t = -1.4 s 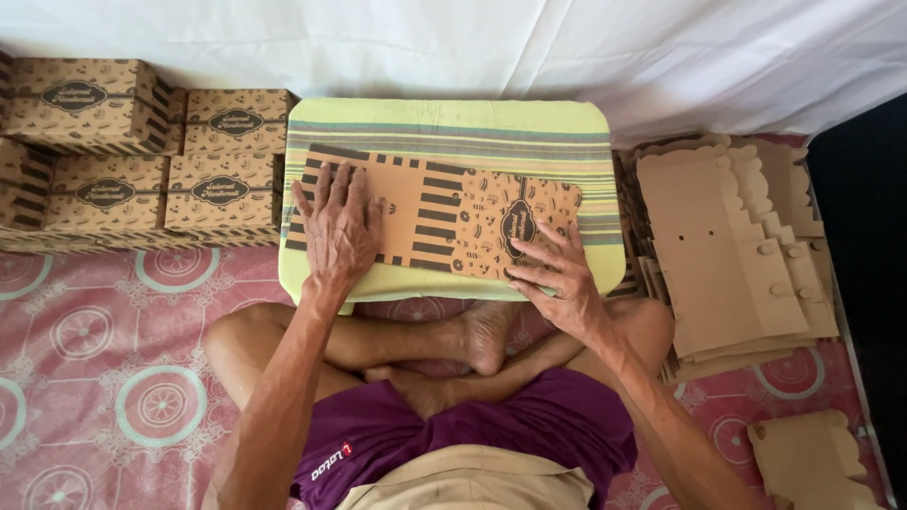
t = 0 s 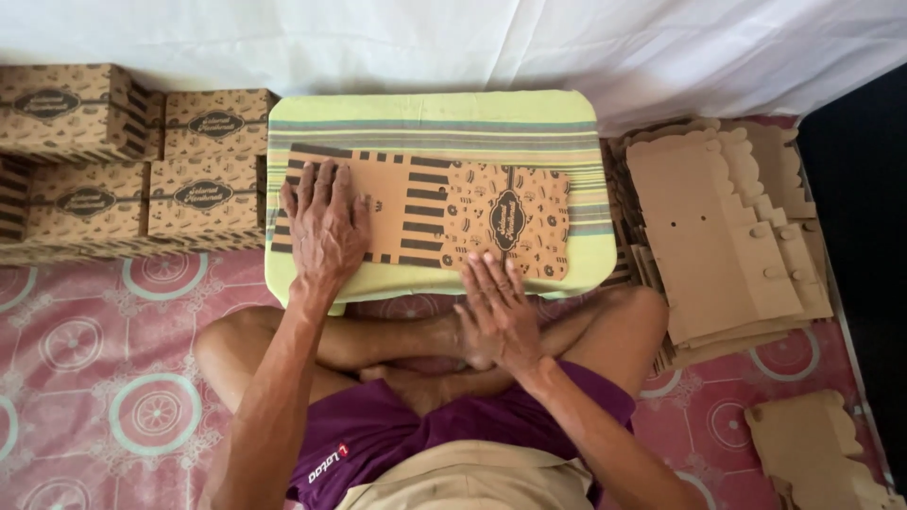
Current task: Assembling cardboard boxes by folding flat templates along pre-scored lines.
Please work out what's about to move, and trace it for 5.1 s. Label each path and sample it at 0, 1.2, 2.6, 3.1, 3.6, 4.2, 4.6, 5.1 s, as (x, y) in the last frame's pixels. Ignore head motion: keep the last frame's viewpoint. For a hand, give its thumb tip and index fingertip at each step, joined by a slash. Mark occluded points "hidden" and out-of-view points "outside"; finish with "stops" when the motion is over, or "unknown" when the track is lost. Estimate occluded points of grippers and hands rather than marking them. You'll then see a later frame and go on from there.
left hand: (361, 195)/(345, 167) (365, 200)/(349, 164) (350, 166)/(332, 135) (352, 255)/(349, 216) (372, 201)/(357, 170) (365, 217)/(355, 182) (354, 291)/(344, 250) (418, 200)/(416, 162)
right hand: (456, 304)/(461, 267) (469, 219)/(479, 173) (482, 204)/(486, 163) (483, 203)/(484, 163) (467, 218)/(454, 178) (470, 214)/(466, 169) (467, 216)/(469, 167) (457, 227)/(461, 175)

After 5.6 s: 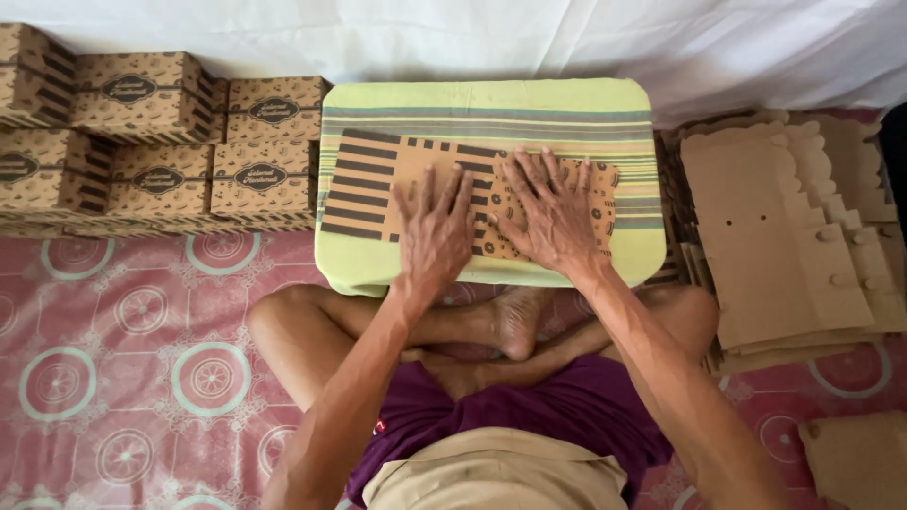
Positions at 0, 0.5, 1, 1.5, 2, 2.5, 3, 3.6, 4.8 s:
left hand: (470, 210)/(472, 175) (465, 285)/(459, 244) (490, 186)/(498, 149) (495, 191)/(507, 152) (516, 190)/(520, 157) (505, 231)/(516, 197) (492, 293)/(503, 252) (505, 187)/(505, 152) (521, 192)/(533, 160)
right hand: (494, 216)/(502, 161) (493, 218)/(509, 162) (503, 232)/(507, 191) (513, 218)/(511, 180) (530, 187)/(524, 153) (530, 186)/(523, 150) (527, 189)/(516, 152) (518, 241)/(508, 211) (567, 234)/(573, 197)

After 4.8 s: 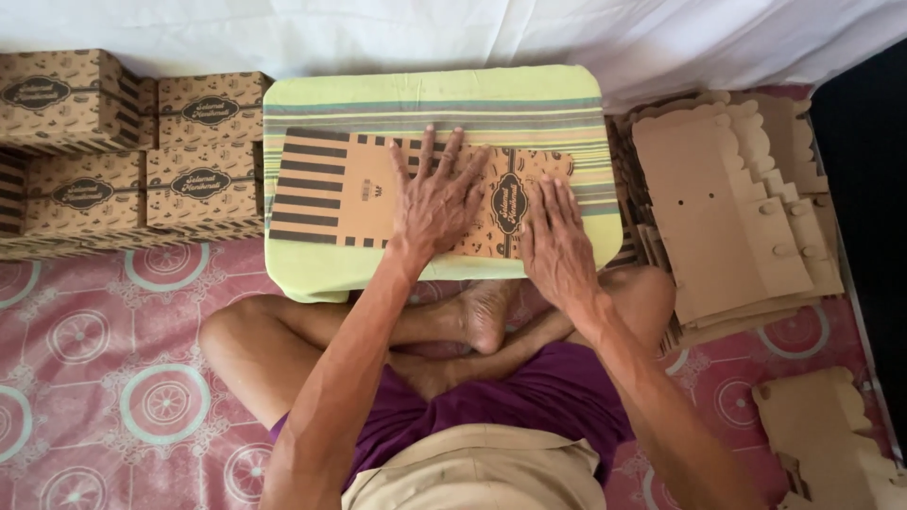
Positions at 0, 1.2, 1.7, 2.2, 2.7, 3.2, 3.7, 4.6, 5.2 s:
left hand: (477, 185)/(487, 152) (476, 185)/(486, 150) (479, 189)/(486, 154) (477, 187)/(481, 150) (521, 228)/(519, 187) (401, 232)/(384, 188) (291, 221)/(255, 187) (475, 189)/(467, 149) (342, 170)/(308, 136)
right hand: (526, 224)/(530, 187) (494, 292)/(515, 239) (506, 289)/(528, 241) (493, 298)/(506, 254) (518, 302)/(531, 256) (530, 298)/(534, 254) (527, 298)/(533, 253) (506, 197)/(516, 156) (531, 192)/(550, 151)

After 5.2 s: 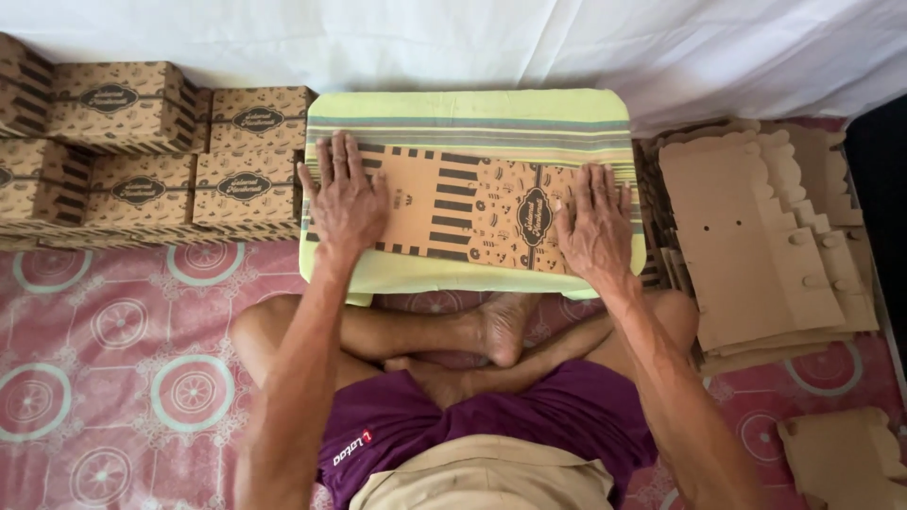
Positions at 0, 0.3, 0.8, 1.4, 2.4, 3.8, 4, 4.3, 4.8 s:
left hand: (380, 171)/(351, 137) (510, 198)/(508, 161) (469, 181)/(468, 142) (349, 170)/(328, 136) stops
right hand: (560, 204)/(582, 166) (563, 204)/(581, 169) (560, 200)/(572, 163) (545, 197)/(550, 166) (509, 188)/(507, 157) (584, 168)/(588, 170) (587, 172)/(590, 171) (594, 170)/(599, 171) (484, 199)/(493, 162)

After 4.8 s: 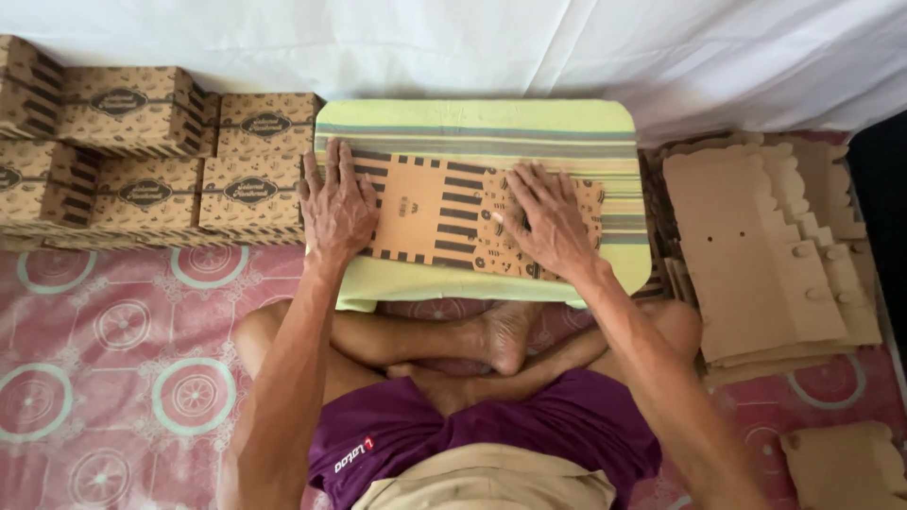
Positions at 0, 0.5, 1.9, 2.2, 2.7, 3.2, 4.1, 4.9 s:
left hand: (366, 180)/(342, 145) (499, 199)/(485, 167) (438, 166)/(432, 175) (411, 160)/(396, 169) (366, 154)/(360, 164) (325, 149)/(323, 157) (521, 210)/(511, 176) (370, 187)/(342, 152)
right hand: (498, 210)/(506, 175) (511, 214)/(505, 171) (494, 229)/(505, 178) (491, 232)/(504, 178) unknown

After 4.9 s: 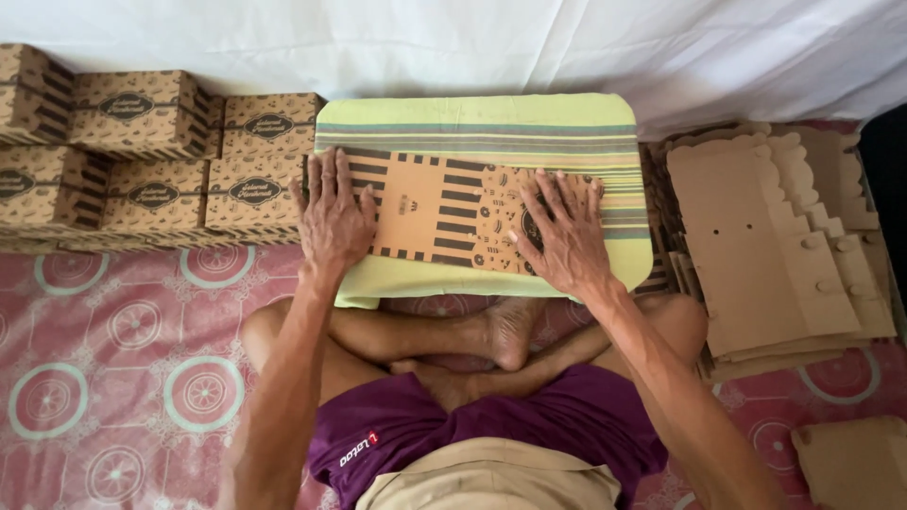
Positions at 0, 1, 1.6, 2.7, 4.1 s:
left hand: (368, 189)/(341, 155) (500, 269)/(485, 218) (443, 258)/(432, 211) (339, 242)/(311, 216) (512, 214)/(517, 175)
right hand: (510, 233)/(522, 188) (513, 253)/(521, 192) (508, 254)/(521, 195) (507, 254)/(523, 197) (523, 236)/(523, 191)

